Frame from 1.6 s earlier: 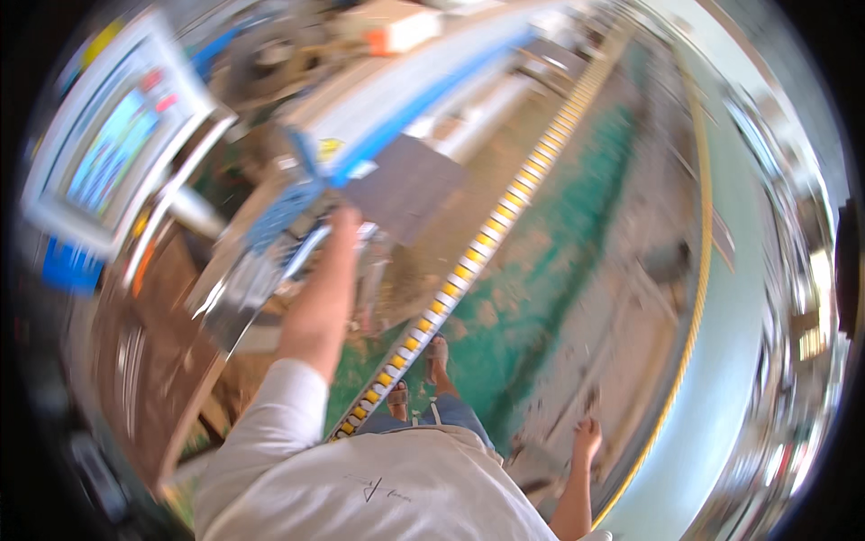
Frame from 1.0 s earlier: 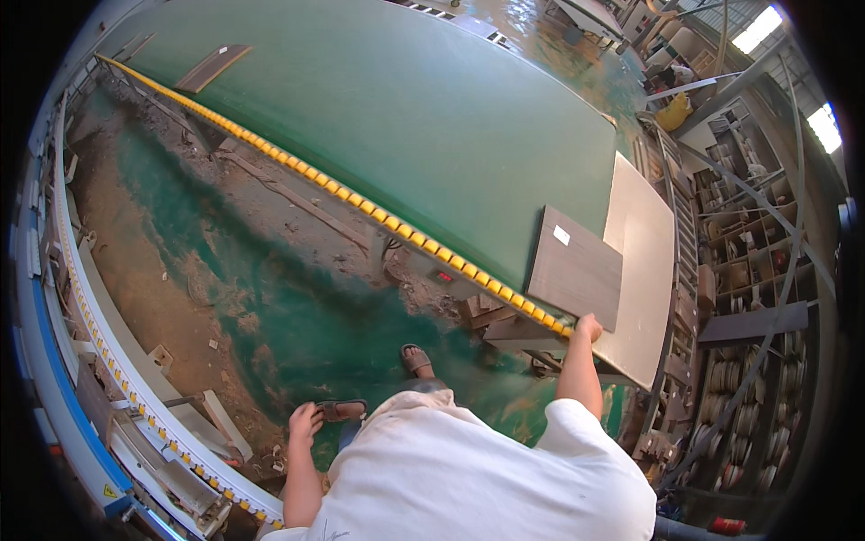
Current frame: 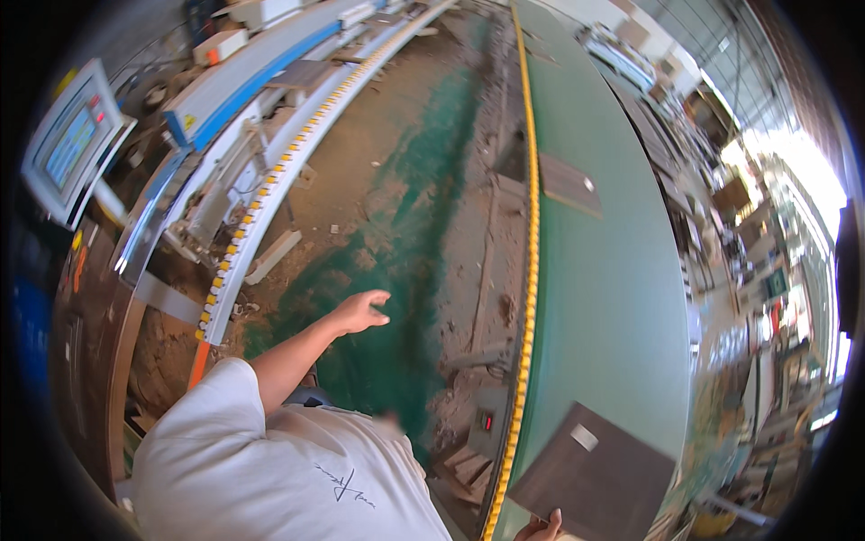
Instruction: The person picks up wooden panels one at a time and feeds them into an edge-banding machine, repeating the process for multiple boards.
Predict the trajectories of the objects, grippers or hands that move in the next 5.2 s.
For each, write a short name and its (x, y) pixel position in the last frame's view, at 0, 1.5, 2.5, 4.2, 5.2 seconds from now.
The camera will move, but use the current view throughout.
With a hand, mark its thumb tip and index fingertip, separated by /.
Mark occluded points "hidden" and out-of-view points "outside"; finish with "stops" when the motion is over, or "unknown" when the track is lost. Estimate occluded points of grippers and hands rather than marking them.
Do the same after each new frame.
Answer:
dark brown wooden panel with white label: (595, 476) (216, 241) (251, 163) (313, 64) (313, 64)
dark brown wooden panel with white label: (568, 183) hidden hidden (387, 310) (194, 258)
left hand: (387, 308)/(387, 303) (170, 257)/(175, 264) (211, 183)/(211, 187) (305, 285)/(309, 293) (168, 304)/(181, 312)
right hand: (558, 513)/(552, 513) (225, 177)/(241, 191) (445, 260)/(445, 266) (426, 260)/(441, 271) (223, 205)/(226, 218)

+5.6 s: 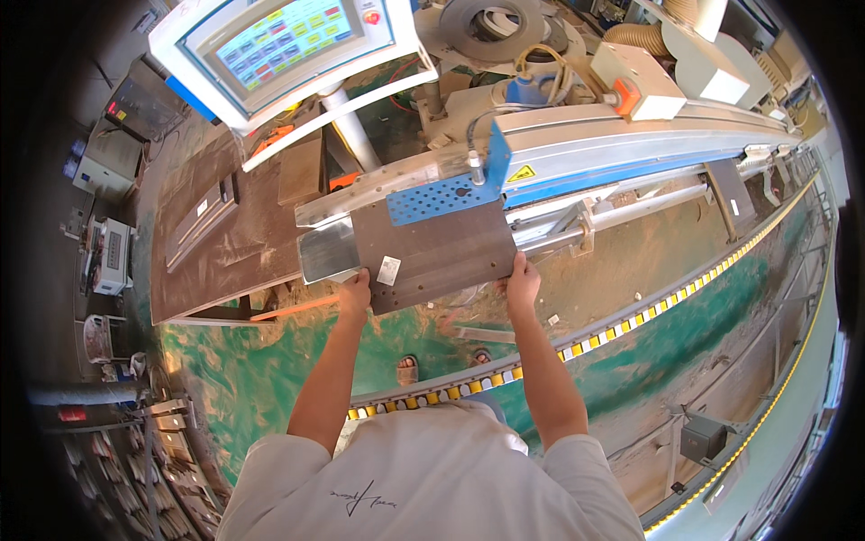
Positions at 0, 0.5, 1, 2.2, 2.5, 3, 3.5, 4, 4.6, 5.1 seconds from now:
dark brown wooden panel with white label: (435, 250) (499, 237) (672, 191) (672, 191) (672, 191) (672, 191) (672, 191) (672, 191) hidden hidden
dark brown wooden panel with white label: hidden hidden outside outside outside (420, 511) (342, 302) (369, 247) (462, 233) (527, 220)
left hand: (365, 267)/(367, 273) (427, 243)/(429, 251) (450, 203)/(459, 206) (446, 507)/(442, 500) outside/(475, 533) (396, 448)/(402, 435) (322, 310)/(334, 314) (331, 273)/(339, 279) (385, 248)/(392, 255) (458, 213)/(460, 222)
right hand: (521, 251)/(509, 264) (585, 261)/(577, 260) outside outside outside (514, 515)/(523, 516) (458, 322)/(454, 330) (479, 255)/(470, 271) (541, 231)/(529, 246) (559, 430)/(552, 427)

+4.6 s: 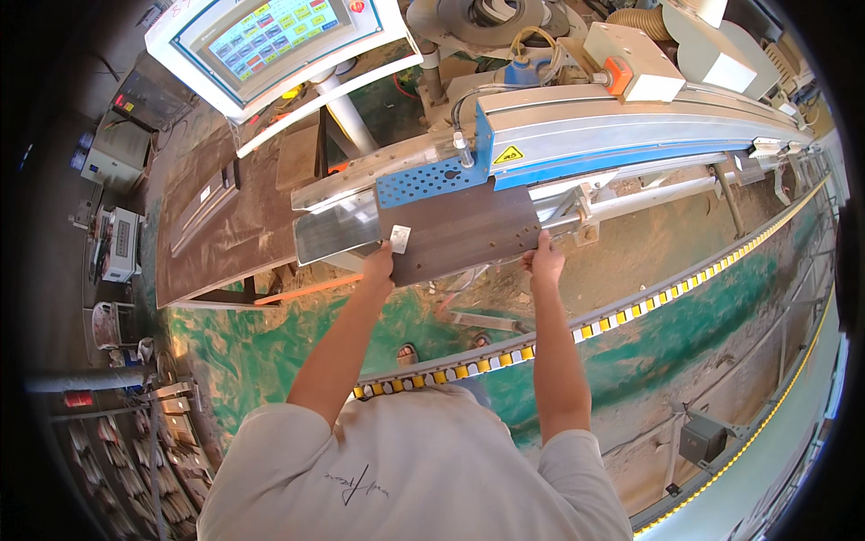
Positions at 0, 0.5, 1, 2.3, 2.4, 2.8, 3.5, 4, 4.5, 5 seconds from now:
dark brown wooden panel with white label: (457, 230) (525, 219) (731, 151) (731, 151) (731, 151) (731, 151) (731, 151) (731, 151) (731, 151) hidden
dark brown wooden panel with white label: outside outside outside outside outside (452, 497) (408, 250) (410, 233) (488, 228) (547, 209)
left hand: (384, 241)/(392, 248) (459, 208)/(462, 217) (459, 448)/(454, 450) (351, 510)/(354, 503) (356, 511)/(366, 505) (380, 489)/(395, 473) (326, 250)/(340, 256) (356, 231)/(360, 241) (416, 207)/(420, 219) (480, 187)/(484, 202)
right hand: (544, 230)/(530, 245) (550, 436)/(544, 433) outside outside/(272, 535) outside outside (446, 246)/(463, 266) (480, 221)/(486, 244) (545, 202)/(551, 222) (547, 462)/(546, 459)

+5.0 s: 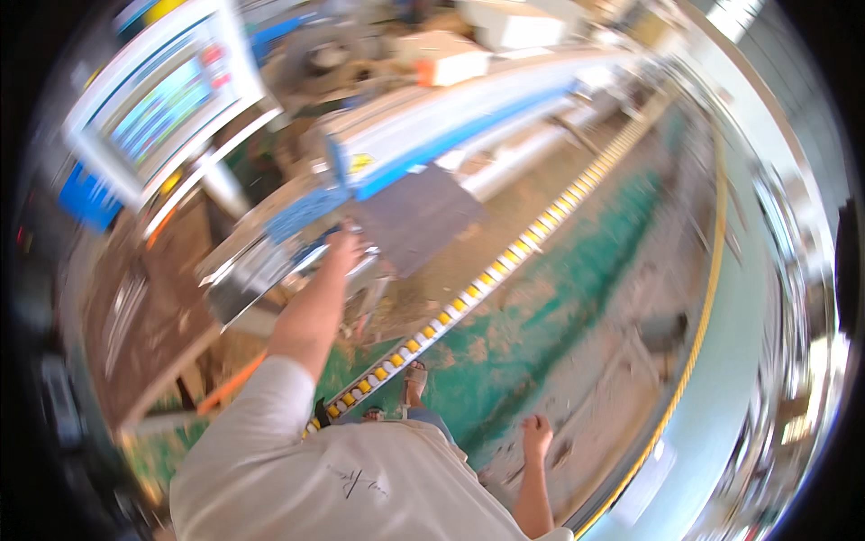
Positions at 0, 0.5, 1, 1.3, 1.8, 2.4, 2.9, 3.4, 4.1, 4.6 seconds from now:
dark brown wooden panel with white label: (412, 216) (512, 141) (512, 141) (512, 141) (512, 141) (512, 141) (512, 141) (512, 141) (512, 141) hidden
dark brown wooden panel with white label: (651, 476) (651, 476) (651, 476) outside outside (463, 401) (307, 304) (304, 286) (373, 240) (488, 135)
left hand: (350, 224)/(358, 235) (453, 459)/(451, 459) (520, 528)/(520, 520) outside outside (400, 432)/(404, 425) (250, 328)/(265, 330) (260, 296)/(266, 302) (315, 242)/(321, 250) (366, 229)/(376, 232)
right hand: (532, 419)/(530, 418) outside outside outside outside (512, 457)/(507, 452) (339, 287)/(362, 296) (350, 254)/(364, 271) (423, 212)/(429, 217) (556, 539)/(549, 538)

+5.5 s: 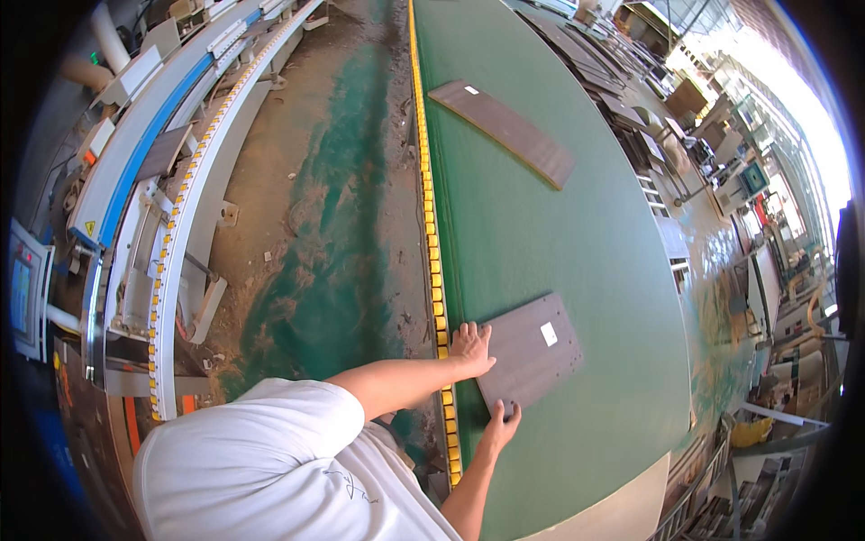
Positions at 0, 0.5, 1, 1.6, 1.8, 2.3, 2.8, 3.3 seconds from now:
dark brown wooden panel with white label: (527, 354) (380, 301) (99, 345) (88, 313) (91, 289) (100, 250) (124, 215) (124, 215)
left hand: (487, 352)/(477, 323) (359, 332)/(344, 331) (124, 366)/(132, 362) (113, 355)/(121, 358) (114, 339)/(122, 343) (117, 293)/(123, 294) (128, 280)/(136, 276) (285, 416)/(284, 412)
right hand: (499, 402)/(514, 401) (478, 347)/(474, 345) (146, 284)/(168, 284) (125, 279)/(144, 282) (128, 263)/(146, 268) (139, 213)/(150, 216) (462, 447)/(457, 447) (578, 490)/(569, 492)

